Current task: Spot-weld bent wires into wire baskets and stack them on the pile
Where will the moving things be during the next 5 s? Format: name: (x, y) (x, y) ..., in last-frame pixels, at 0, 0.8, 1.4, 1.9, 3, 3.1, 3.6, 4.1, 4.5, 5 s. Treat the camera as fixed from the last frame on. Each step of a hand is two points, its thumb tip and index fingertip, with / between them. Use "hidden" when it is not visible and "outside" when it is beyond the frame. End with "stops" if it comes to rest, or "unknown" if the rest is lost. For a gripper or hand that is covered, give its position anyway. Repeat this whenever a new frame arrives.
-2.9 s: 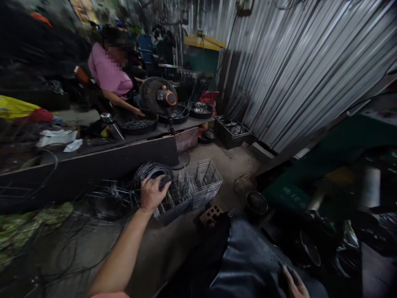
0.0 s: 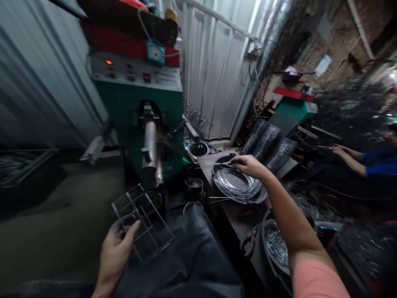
rectangular wire basket: (143, 223) (141, 210) (145, 207) (145, 206) (144, 206) (145, 207) (146, 206) (147, 202) (146, 202) (145, 197)
U-shaped bent wire handle: (237, 172) (176, 194) (179, 190) (179, 189) (179, 187) (180, 188) (181, 187) (181, 183) (177, 180) (173, 180)
left hand: (139, 221)/(135, 217) (134, 202)/(133, 196) (140, 199)/(139, 193) (142, 195)/(140, 189) (141, 193)/(141, 188) (141, 193)/(141, 187) (141, 193)/(141, 188) (141, 194)/(137, 188) (139, 194)/(136, 189) (138, 191)/(135, 187)
right hand: (232, 165)/(227, 164) (183, 184)/(181, 184) (183, 180)/(181, 181) (183, 178)/(182, 179) (185, 179)/(182, 179) (187, 178)/(184, 178) (192, 178)/(184, 173) (189, 190)/(188, 189) (171, 186)/(169, 186) (169, 181)/(167, 181)

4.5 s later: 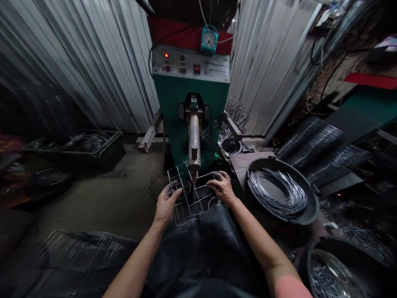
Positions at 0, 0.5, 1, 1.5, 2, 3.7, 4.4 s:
rectangular wire basket: (185, 195) (184, 191) (183, 190) (184, 191) (184, 189) (169, 280) (168, 244)
U-shaped bent wire handle: (214, 180) (211, 179) (210, 178) (209, 180) (209, 178) (220, 187) (211, 208)
left hand: (181, 188)/(178, 181) (180, 185)/(177, 179) (180, 185)/(177, 178) (180, 186)/(177, 179) (181, 182)/(179, 175) (153, 251)/(156, 246) (176, 275)/(167, 250)
right hand: (208, 185)/(206, 184) (206, 179)/(204, 178) (207, 182)/(205, 181) (207, 182)/(204, 181) (208, 178)/(205, 178) outside/(213, 289) (197, 258)/(194, 257)

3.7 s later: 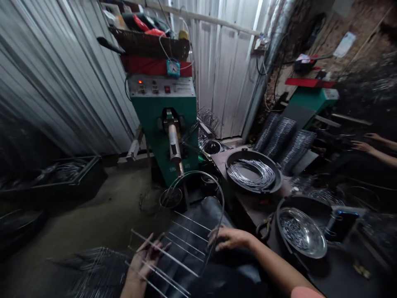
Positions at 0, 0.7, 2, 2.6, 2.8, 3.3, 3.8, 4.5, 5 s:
rectangular wire basket: (171, 252) (165, 221) (175, 202) (178, 190) (178, 189) (179, 191) (176, 190) (175, 186) (174, 185)
U-shaped bent wire handle: (202, 175) (195, 189) (198, 180) (196, 170) (196, 169) (195, 169) (194, 170) (192, 165) (191, 164)
left hand: (153, 238)/(155, 234) (174, 238)/(164, 228) (172, 201)/(167, 204) (174, 186)/(169, 184) (174, 184)/(169, 182) (174, 183)/(170, 182) (172, 185)/(168, 185) (170, 181)/(166, 183) (170, 179)/(166, 182)
right hand: (215, 253)/(207, 249) (189, 224)/(188, 227) (193, 179)/(194, 179) (191, 168)/(192, 169) (190, 167)/(192, 168) (190, 167)/(192, 168) (190, 167)/(190, 168) (188, 164)/(190, 165) (187, 163)/(189, 165)

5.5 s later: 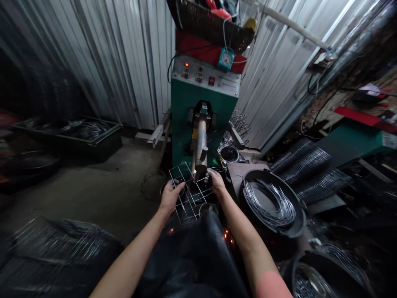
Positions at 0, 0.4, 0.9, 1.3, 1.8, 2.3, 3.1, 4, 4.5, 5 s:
rectangular wire basket: (188, 194) (186, 192) (158, 226) (167, 252) outside (175, 297) (182, 289) (186, 278) (187, 271) (192, 272)
U-shaped bent wire handle: (212, 175) (212, 175) (211, 185) (209, 185) (202, 179) (188, 192) (193, 189) (195, 183) stops
left hand: (185, 183)/(179, 183) (184, 182)/(179, 183) (141, 217)/(135, 214) (132, 228)/(137, 220) (175, 193)/(176, 177) unknown
right hand: (206, 170)/(208, 171) (207, 170)/(207, 172) (217, 203)/(219, 192) (231, 214)/(229, 209) (216, 188)/(217, 195) (203, 193)/(205, 198) (204, 194)/(200, 188) (205, 187)/(201, 185) stops

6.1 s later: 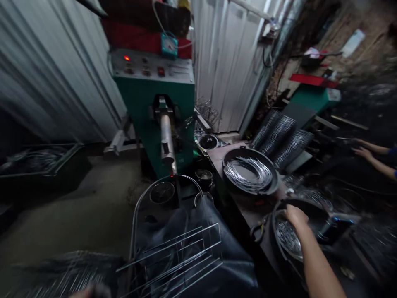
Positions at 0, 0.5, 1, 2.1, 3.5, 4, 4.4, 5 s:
rectangular wire basket: hidden (178, 259) (167, 282) (152, 236) (159, 235) (156, 229) (155, 214) (155, 210)
U-shaped bent wire handle: hidden (171, 177) (164, 180) (180, 188) (180, 185) (185, 176) (184, 171) (183, 169)
short wire piece: hidden hidden hidden (186, 194) (177, 196) (178, 188) (178, 178) (176, 177)
right hand: (282, 210)/(283, 209) (292, 234)/(289, 233) (295, 235)/(293, 238) (182, 195)/(184, 200) (178, 194)/(183, 202) (180, 186)/(182, 193) (179, 177)/(181, 183) (179, 176)/(179, 181)

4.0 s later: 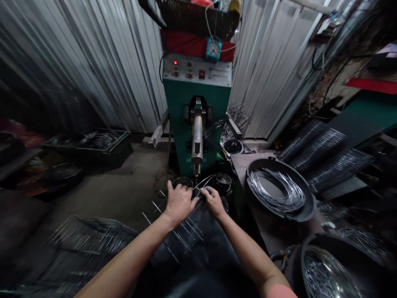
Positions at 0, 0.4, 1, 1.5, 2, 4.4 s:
rectangular wire basket: (174, 225) (175, 209) (175, 205) (171, 206) (169, 201) (170, 222)
short wire piece: (199, 190) (200, 180) (199, 178) hidden hidden hidden
left hand: (198, 197)/(193, 196) (198, 188)/(193, 185) (198, 183)/(192, 183) (195, 180)/(189, 181) (195, 180)/(190, 181) (165, 225)/(160, 226)
right hand: (201, 188)/(202, 196) (201, 179)/(202, 185) (201, 177)/(201, 183) (193, 210)/(190, 215) (188, 209)/(187, 214) (327, 272)/(332, 284)

